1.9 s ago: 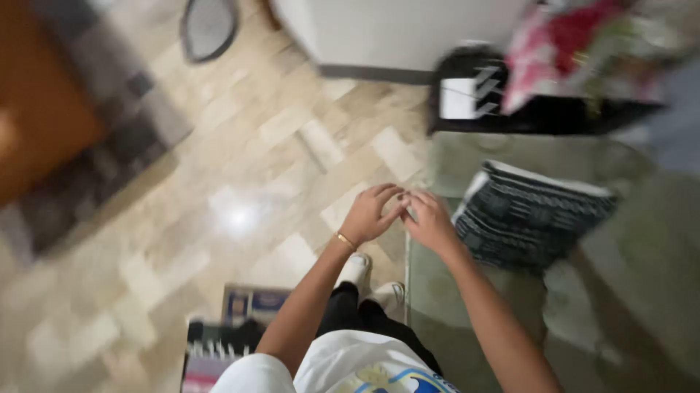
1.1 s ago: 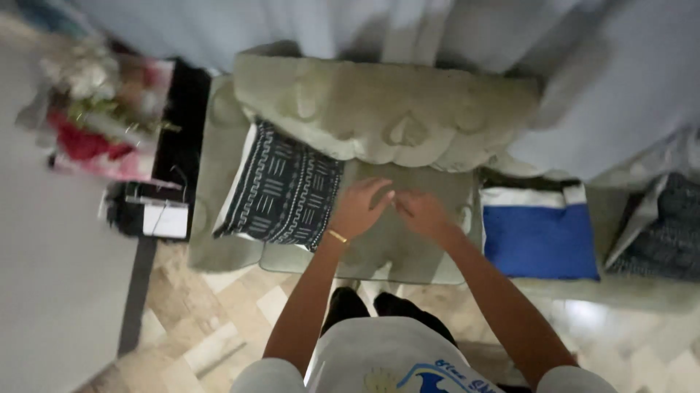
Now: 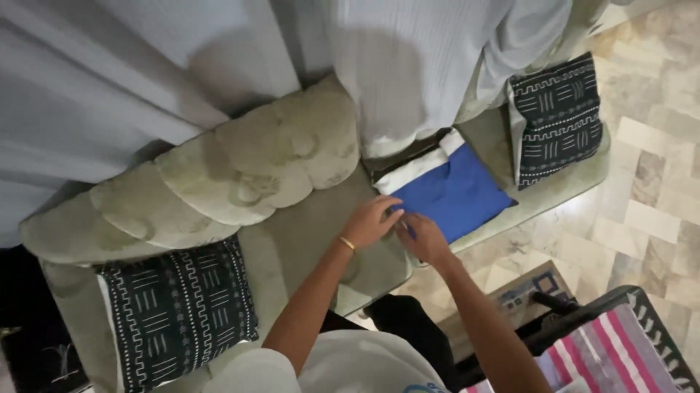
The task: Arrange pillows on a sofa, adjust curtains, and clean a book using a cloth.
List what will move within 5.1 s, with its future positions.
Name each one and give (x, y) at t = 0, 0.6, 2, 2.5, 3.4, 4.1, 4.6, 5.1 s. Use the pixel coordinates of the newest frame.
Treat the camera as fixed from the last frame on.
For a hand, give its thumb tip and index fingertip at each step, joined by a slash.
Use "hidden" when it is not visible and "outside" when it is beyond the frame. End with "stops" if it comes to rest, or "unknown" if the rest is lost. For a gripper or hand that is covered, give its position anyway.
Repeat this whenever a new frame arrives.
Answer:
blue, white and black pillow: (446, 191) (437, 196) (377, 173) (380, 168) (361, 185) stops
light grey ribbed curtain panel: (525, 38) (525, 38) (525, 38) (525, 38) (525, 38) outside outside outside
left hand: (399, 212)/(401, 203) (394, 196)/(390, 187) (354, 186)/(348, 178) (412, 195)/(408, 190) (593, 148)/(583, 142) outside outside (525, 58)/(520, 63)
right hand: (400, 230)/(399, 223) (414, 214)/(412, 209) (377, 178)/(383, 184) (443, 187)/(438, 183) (615, 149)/(601, 145) (637, 59)/(629, 56) outside/(687, 16) (644, 53)/(631, 55)

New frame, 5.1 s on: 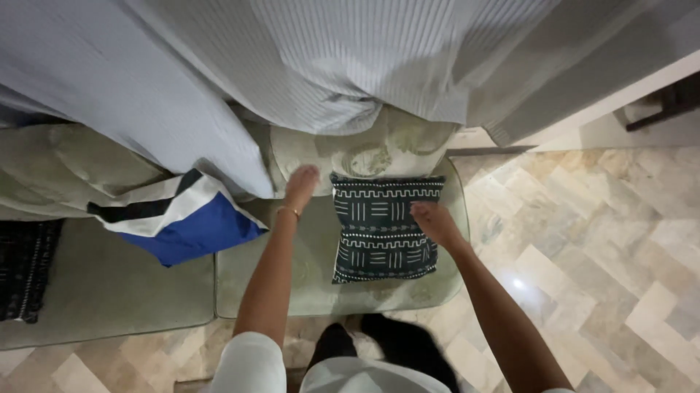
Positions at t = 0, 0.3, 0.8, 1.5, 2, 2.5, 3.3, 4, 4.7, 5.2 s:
black patterned pillow: (386, 228) (383, 227) (381, 224) (337, 205) (348, 215) stops
green sofa section: (319, 213) (319, 213) (319, 213) (319, 213) (319, 213) (363, 233) (366, 236) (388, 248) stops
light grey ribbed curtain panel: (328, 60) (328, 60) (328, 60) (328, 60) (328, 60) hidden hidden hidden hidden (389, 82)
left hand: (315, 170)/(319, 172) (354, 219)/(350, 217) (379, 222)/(366, 215) (305, 231)/(294, 234) (343, 279)/(332, 297) (364, 302)/(373, 321) (371, 307)/(376, 305) (376, 324)/(383, 323) (378, 321)/(380, 319) (291, 248)/(300, 252)
right hand: (414, 213)/(412, 208) (430, 226)/(426, 226) (433, 219)/(431, 218) (386, 210)/(394, 184) (413, 206)/(419, 195) (432, 215)/(455, 193) (464, 211)/(465, 219) (474, 230)/(473, 237) (461, 216)/(459, 214) (379, 137)/(372, 121)

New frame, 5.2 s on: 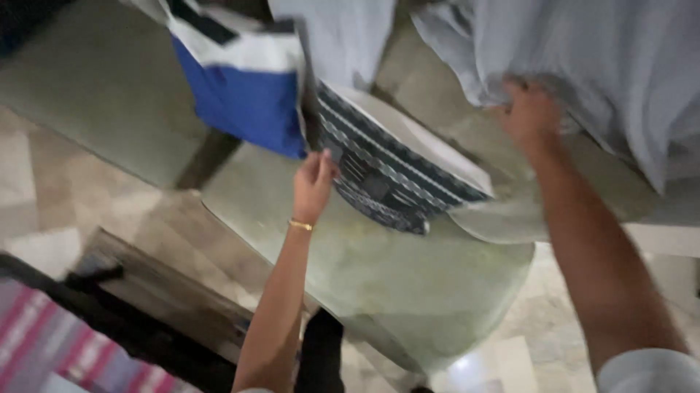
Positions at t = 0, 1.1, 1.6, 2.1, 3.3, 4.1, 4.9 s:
green sofa section: (421, 251) (421, 251) (421, 251) (421, 251) (413, 89) (418, 77) (415, 71)
light grey ribbed curtain panel: (339, 38) outside outside outside outside stops
light grey ribbed curtain panel: (558, 55) outside outside outside outside stops
left hand: (328, 157)/(333, 171) (386, 12)/outside outside outside outside outside outside
right hand: (506, 107)/(513, 83) (432, 21)/(445, 15) (405, 9)/(428, 7) outside outside outside outside

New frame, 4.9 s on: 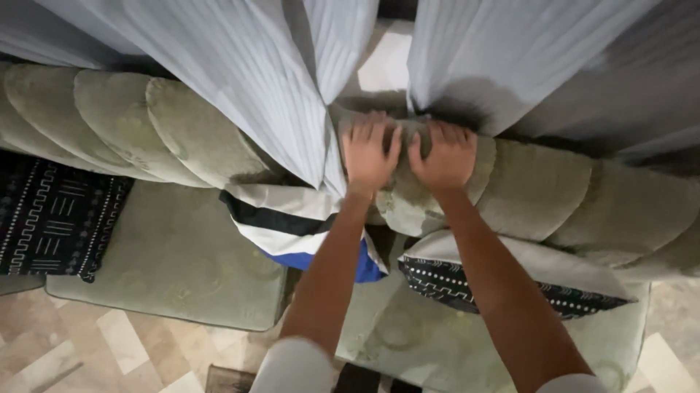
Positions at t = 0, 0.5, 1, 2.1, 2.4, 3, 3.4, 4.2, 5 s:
green sofa section: (514, 229) (506, 221) (506, 222) (511, 229) (508, 224) (442, 199) (439, 203) (439, 202) (446, 204)
light grey ribbed curtain panel: (257, 76) (260, 56) (278, 56) (309, 52) stops
left hand: (400, 129)/(388, 122) (280, 119)/(243, 100) (322, 120)/(307, 110) (405, 149)/(384, 114) (399, 147)/(379, 117) (311, 132)/(302, 111) (310, 134)/(298, 117) (318, 134)/(304, 112) (314, 126)/(305, 114)
right hand: (415, 138)/(429, 124) (414, 138)/(426, 123) (419, 140)/(431, 122) (418, 139)/(442, 125) (412, 136)/(434, 125) (470, 172)/(481, 146) (488, 137)/(510, 119) (506, 150)/(517, 140) (501, 150)/(519, 133)

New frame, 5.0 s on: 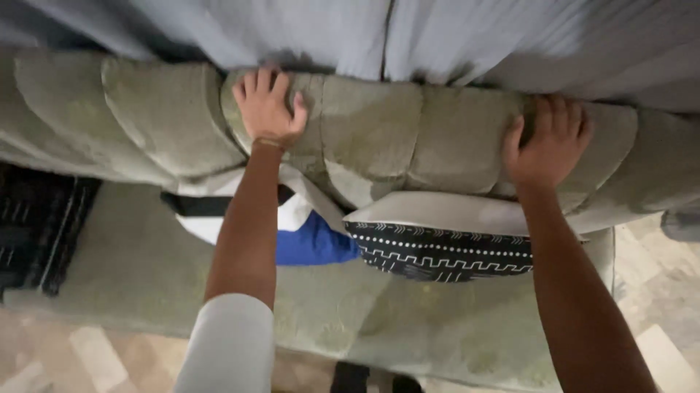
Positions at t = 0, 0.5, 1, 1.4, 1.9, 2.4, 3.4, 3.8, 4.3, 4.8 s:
blue, white and black pillow: (282, 221) (282, 221) (282, 221) (282, 221) (282, 221) (282, 221) (215, 219) (221, 218) (201, 212) (119, 238)
black patterned pillow: (446, 238) (446, 238) (446, 238) (441, 239) (474, 249) (545, 244) stops
green sofa section: (443, 191) (439, 190) (419, 236) stops
left hand: (300, 95)/(289, 80) (293, 94)/(284, 74) (316, 112)/(289, 76) (290, 244)/(279, 168) (440, 258)/(421, 215) (490, 246)/(485, 236) (166, 200)/(142, 197) (185, 208)/(192, 211) (161, 176)/(172, 178) (188, 235)/(189, 205)
right hand: (516, 117)/(536, 97) (504, 132)/(538, 100) (501, 142)/(527, 112) (451, 300)/(460, 216) (510, 260)/(497, 242) (586, 270)/(597, 239) (239, 219)/(244, 162) (282, 220)/(289, 211) (285, 201)/(290, 194) (262, 252)/(276, 235)

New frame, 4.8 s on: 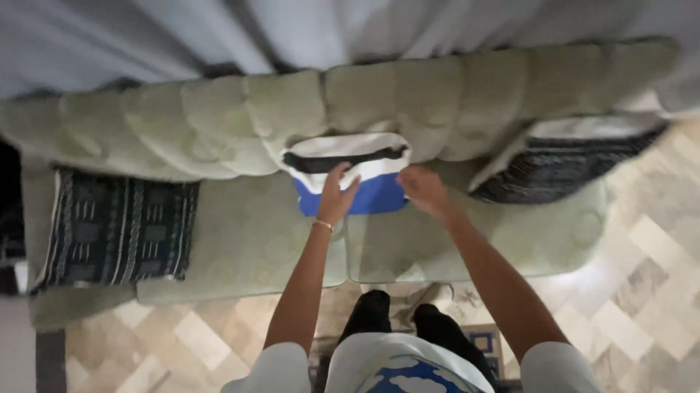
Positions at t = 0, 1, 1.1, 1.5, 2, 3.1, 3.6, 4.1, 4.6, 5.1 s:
blue, white and black pillow: (350, 172) (670, 341) (670, 341) hidden hidden hidden hidden hidden hidden hidden
left hand: (360, 178)/(348, 165) outside outside outside outside outside outside outside outside outside
right hand: (401, 181)/(400, 175) outside outside outside outside outside outside outside outside outside

